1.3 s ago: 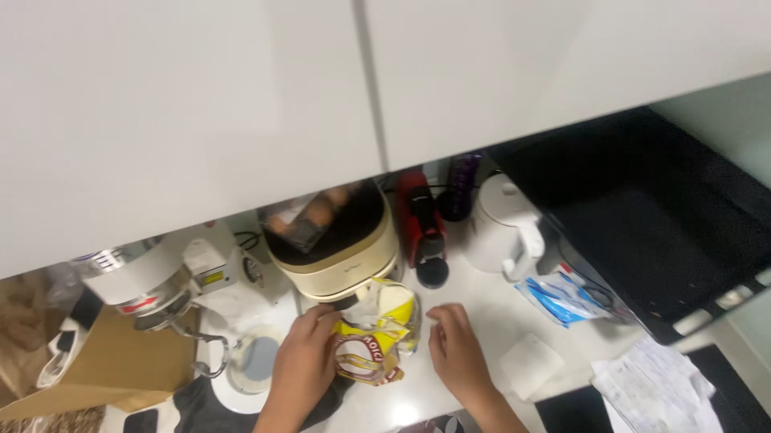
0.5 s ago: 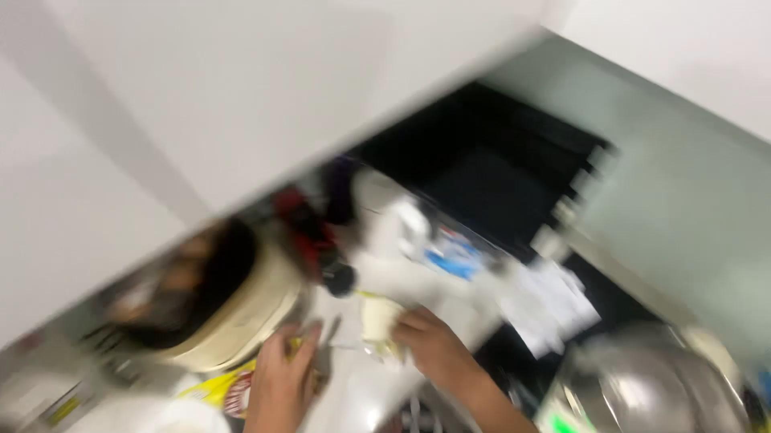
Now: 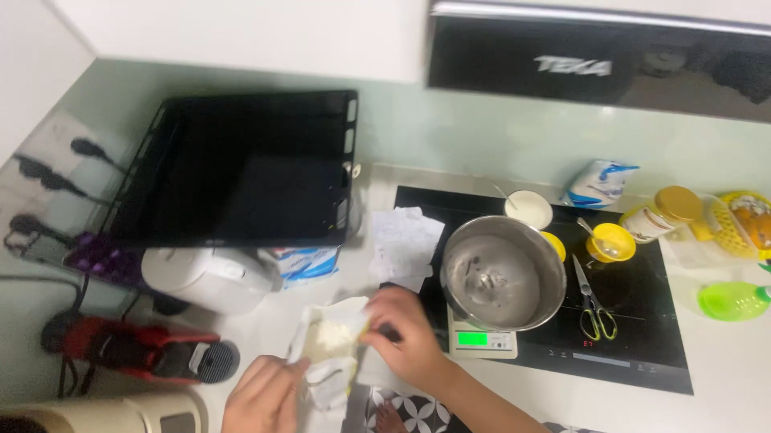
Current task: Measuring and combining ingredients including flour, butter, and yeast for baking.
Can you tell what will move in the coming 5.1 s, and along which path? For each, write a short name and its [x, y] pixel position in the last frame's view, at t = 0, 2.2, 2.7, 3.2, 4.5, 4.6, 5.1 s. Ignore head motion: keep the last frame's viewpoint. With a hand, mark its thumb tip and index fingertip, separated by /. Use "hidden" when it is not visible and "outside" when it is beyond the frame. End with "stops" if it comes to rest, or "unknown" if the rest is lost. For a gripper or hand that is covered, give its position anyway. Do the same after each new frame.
yellow and white flour bag with dark logo: [330, 355] [494, 322] [526, 312] [374, 337] [253, 393] [256, 388] [275, 387]
left hand: [292, 376]/[300, 359] [550, 241]/[554, 238] [517, 269]/[512, 264] [318, 362]/[311, 353] [213, 395]/[215, 373] [217, 394]/[220, 381] [238, 428]/[232, 421]

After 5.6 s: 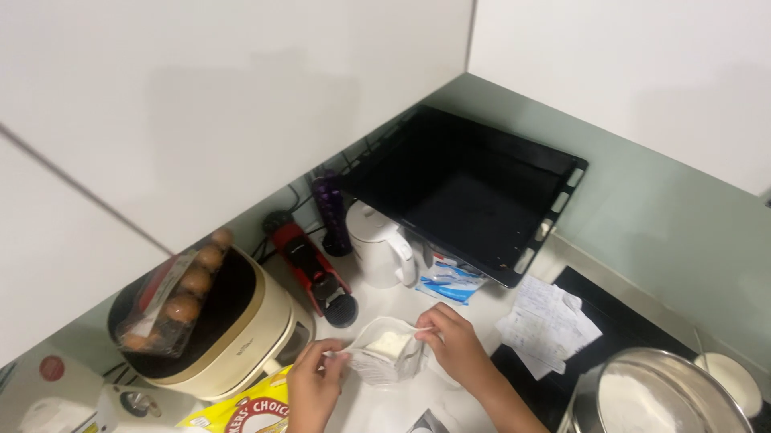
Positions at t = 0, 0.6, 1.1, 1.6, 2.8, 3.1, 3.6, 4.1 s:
yellow and white flour bag with dark logo: [385, 351] [385, 354] [383, 356] [381, 356] [380, 360] [388, 368] [391, 375] [358, 352]
white upper cabinet door: [235, 96] [235, 96] [235, 96] [235, 96] [235, 96] [235, 96] outside outside
left hand: [346, 355]/[341, 350] [354, 346]/[350, 342] [358, 344]/[356, 339] [368, 342]/[366, 336] [363, 352]/[352, 335] [371, 366]/[365, 342] [375, 380]/[363, 368] [349, 381]/[338, 362]
right hand: [420, 333]/[424, 328] [407, 332]/[413, 329] [400, 331]/[404, 327] [388, 335]/[393, 329] [393, 334]/[401, 330] [327, 331]/[347, 319] [276, 205]/[299, 282] outside

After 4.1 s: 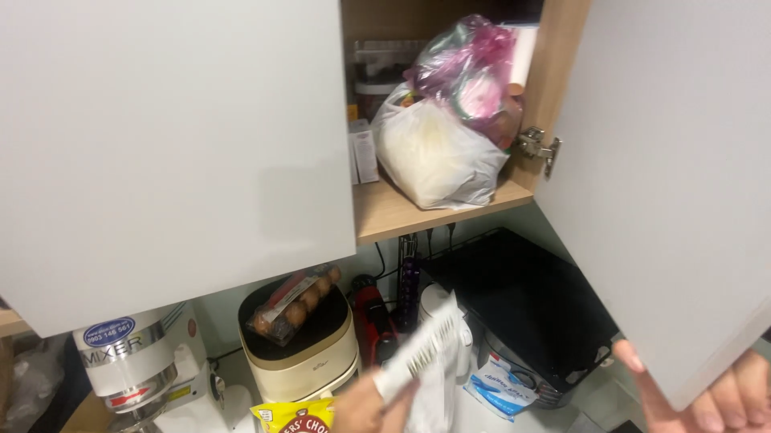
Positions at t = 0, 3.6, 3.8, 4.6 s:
yellow and white Bakers' Choice flour bag with red logo: [298, 419] [313, 425] [337, 421] [440, 414]
white upper cabinet door: [675, 180] [611, 197] [547, 209] [412, 193]
left hand: [413, 388]/[410, 369] [296, 394]/[300, 379] [322, 393]/[330, 387] [431, 398]/[435, 402]

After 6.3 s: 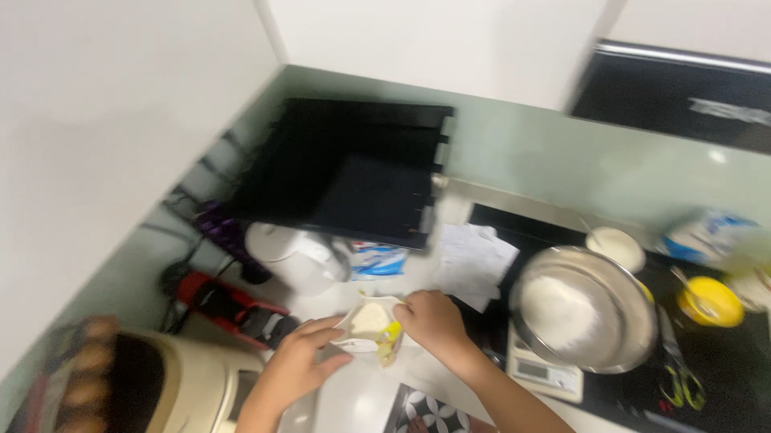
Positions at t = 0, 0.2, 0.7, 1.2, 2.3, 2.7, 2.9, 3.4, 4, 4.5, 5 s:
yellow and white Bakers' Choice flour bag with red logo: [373, 330] [388, 327] [516, 340] [540, 341] [554, 343] [554, 340] stops
left hand: [338, 354]/[341, 335] [358, 340]/[362, 329] [568, 292]/[586, 261] [631, 275]/[651, 254] [656, 261]/[674, 232] [659, 260]/[678, 232] [666, 256]/[684, 227] [668, 257]/[684, 229] [670, 261]/[684, 234] [673, 270]/[692, 240] [677, 266]/[689, 237]
right hand: [400, 306]/[411, 317] [426, 305]/[428, 307] [460, 386]/[454, 324] [515, 370]/[476, 328] [532, 378]/[485, 336] [527, 380]/[486, 338] [535, 381]/[491, 338] [541, 380]/[483, 336] [528, 379]/[485, 337] stops

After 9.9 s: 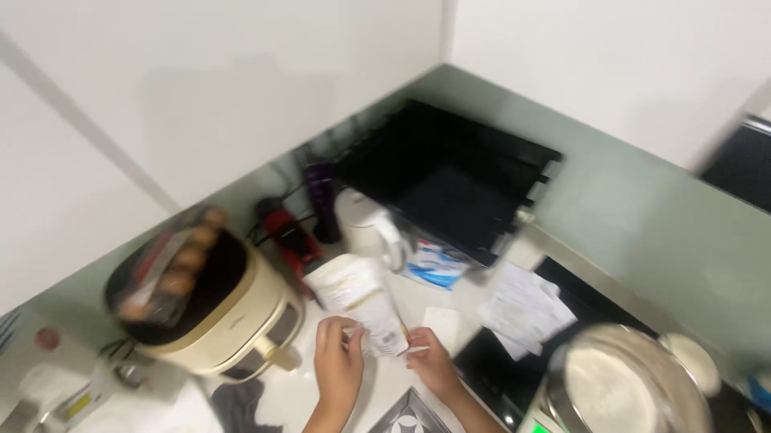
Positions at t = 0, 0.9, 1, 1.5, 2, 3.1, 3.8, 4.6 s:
yellow and white Bakers' Choice flour bag with red logo: [359, 303] [347, 323] [356, 331] [352, 323] [355, 337] [350, 337] [344, 336] [410, 322]
left hand: [357, 338]/[356, 336] [302, 300]/[294, 282] [320, 302]/[314, 276] [317, 317]/[313, 307] [323, 330]/[317, 326] [340, 326]/[338, 324] [323, 334]/[322, 332] [120, 296]/[140, 279]
right hand: [409, 360]/[409, 342] [381, 316]/[384, 310] [388, 319]/[391, 313] [396, 304]/[401, 300] [390, 314]/[394, 311] [355, 316]/[360, 314] [364, 311]/[367, 309] [417, 373]/[414, 336]

